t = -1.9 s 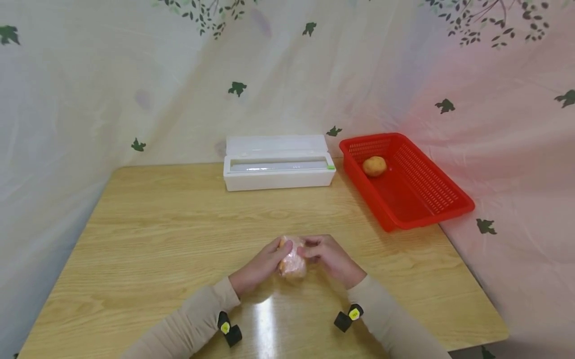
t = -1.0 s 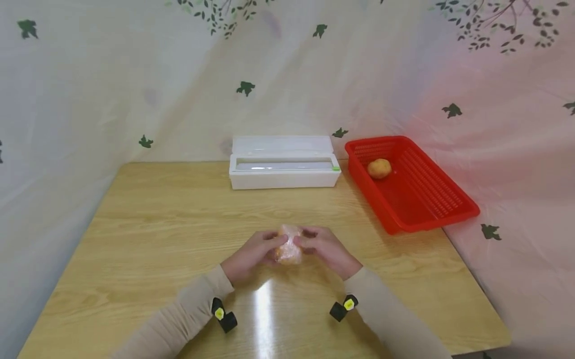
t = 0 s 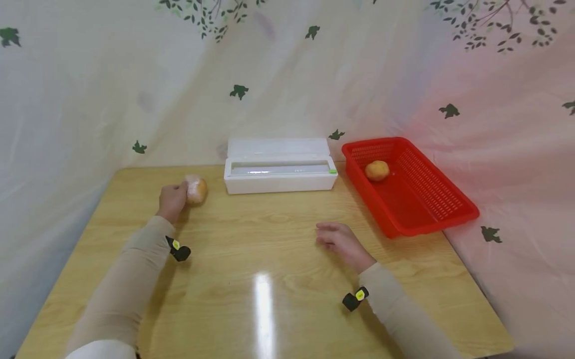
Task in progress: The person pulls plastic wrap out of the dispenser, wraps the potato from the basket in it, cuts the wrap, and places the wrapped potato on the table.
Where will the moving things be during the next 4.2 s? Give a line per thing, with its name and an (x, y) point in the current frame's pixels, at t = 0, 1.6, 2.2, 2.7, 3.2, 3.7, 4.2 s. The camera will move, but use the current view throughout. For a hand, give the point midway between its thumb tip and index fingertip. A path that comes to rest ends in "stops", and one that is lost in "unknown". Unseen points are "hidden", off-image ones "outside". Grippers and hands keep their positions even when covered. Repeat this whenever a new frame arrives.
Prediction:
clear plastic wrap sheet: hidden hidden hidden (283, 170) (283, 167) (283, 162) (283, 157)
left hand: (186, 185) (229, 177) (251, 169) (248, 169) (246, 162) (243, 154) (239, 146)

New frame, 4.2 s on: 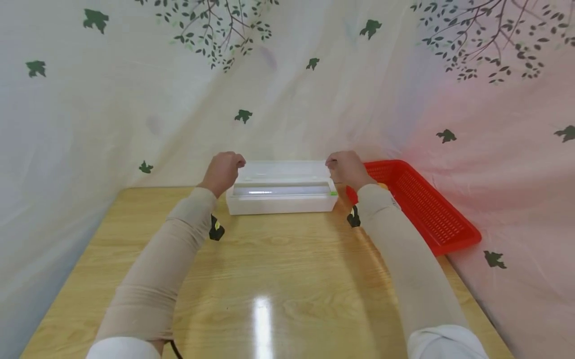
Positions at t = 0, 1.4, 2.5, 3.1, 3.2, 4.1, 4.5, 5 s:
clear plastic wrap sheet: (284, 176) (288, 164) (286, 178) (286, 224) (288, 229) (284, 242) stops
left hand: (242, 165) (239, 138) (231, 152) (229, 242) (230, 255) (234, 289) (239, 293) (233, 300)
right hand: (329, 168) (342, 144) (347, 159) (344, 248) (345, 255) (337, 287) (336, 292) (341, 296)

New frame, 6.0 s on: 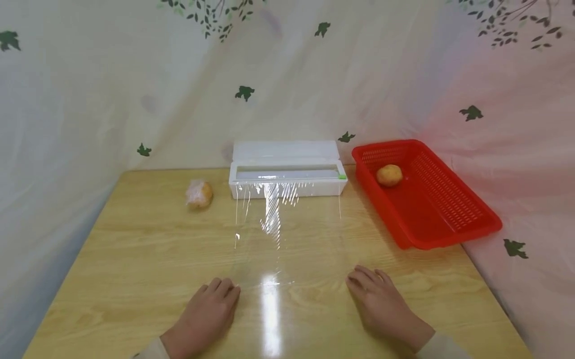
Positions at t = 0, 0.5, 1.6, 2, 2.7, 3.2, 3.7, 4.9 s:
yellow potato: (389, 176) (389, 176) (389, 176) (389, 176) hidden hidden hidden (395, 163)
right hand: (354, 290) (356, 284) (406, 166) (392, 176) unknown

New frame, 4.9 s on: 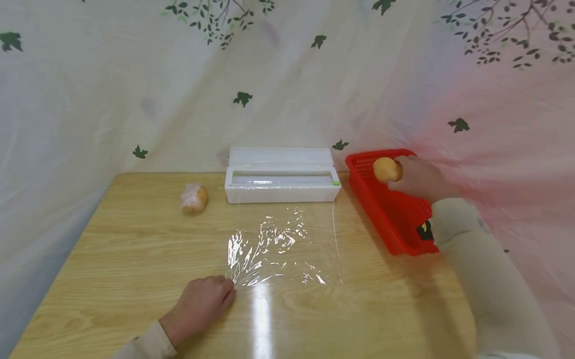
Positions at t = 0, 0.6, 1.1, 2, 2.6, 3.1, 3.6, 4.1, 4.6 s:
yellow potato: (387, 171) (362, 183) (349, 191) (313, 220) (298, 236) (285, 257) stops
left hand: (231, 295) (226, 281) (223, 272) (219, 267) (220, 266) (227, 262) (232, 246) (234, 252) (238, 258)
right hand: (393, 177) (367, 187) (355, 196) (318, 222) (303, 238) (291, 256) stops

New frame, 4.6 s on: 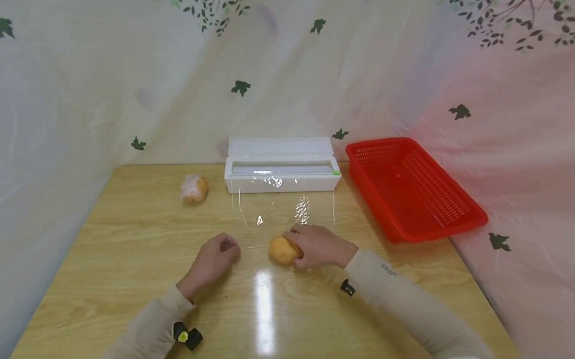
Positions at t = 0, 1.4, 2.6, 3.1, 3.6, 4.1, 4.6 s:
yellow potato: (285, 250) (282, 246) (291, 240) (292, 242) (291, 241) (289, 238) (285, 234)
clear plastic wrap sheet: (283, 219) (292, 215) (284, 212) (288, 213) (285, 210) (283, 206) (284, 203)
left hand: (239, 249) (252, 236) (290, 241) (290, 244) (290, 241) (288, 235) unknown
right hand: (289, 250) (287, 251) (291, 241) (299, 261) (302, 251) (293, 235) (295, 229)

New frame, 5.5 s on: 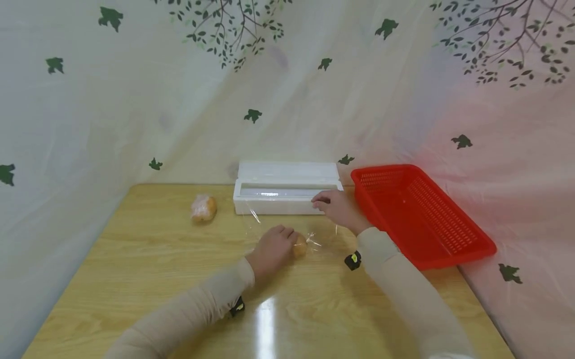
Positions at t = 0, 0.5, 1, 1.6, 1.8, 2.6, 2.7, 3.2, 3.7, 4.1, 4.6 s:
yellow potato: (297, 245) (292, 240) (297, 236) (295, 226) (292, 226) (294, 218) (291, 216) (295, 215) (298, 218) hidden hidden
clear plastic wrap sheet: (292, 222) (294, 215) (291, 212) (293, 218) (292, 218) (293, 211) (291, 212) (298, 210) (316, 218) (335, 217) (335, 217)
left hand: (296, 243) (296, 233) (297, 230) (295, 220) (297, 219) (288, 208) (288, 210) (291, 208) (290, 219) (322, 208) (345, 199)

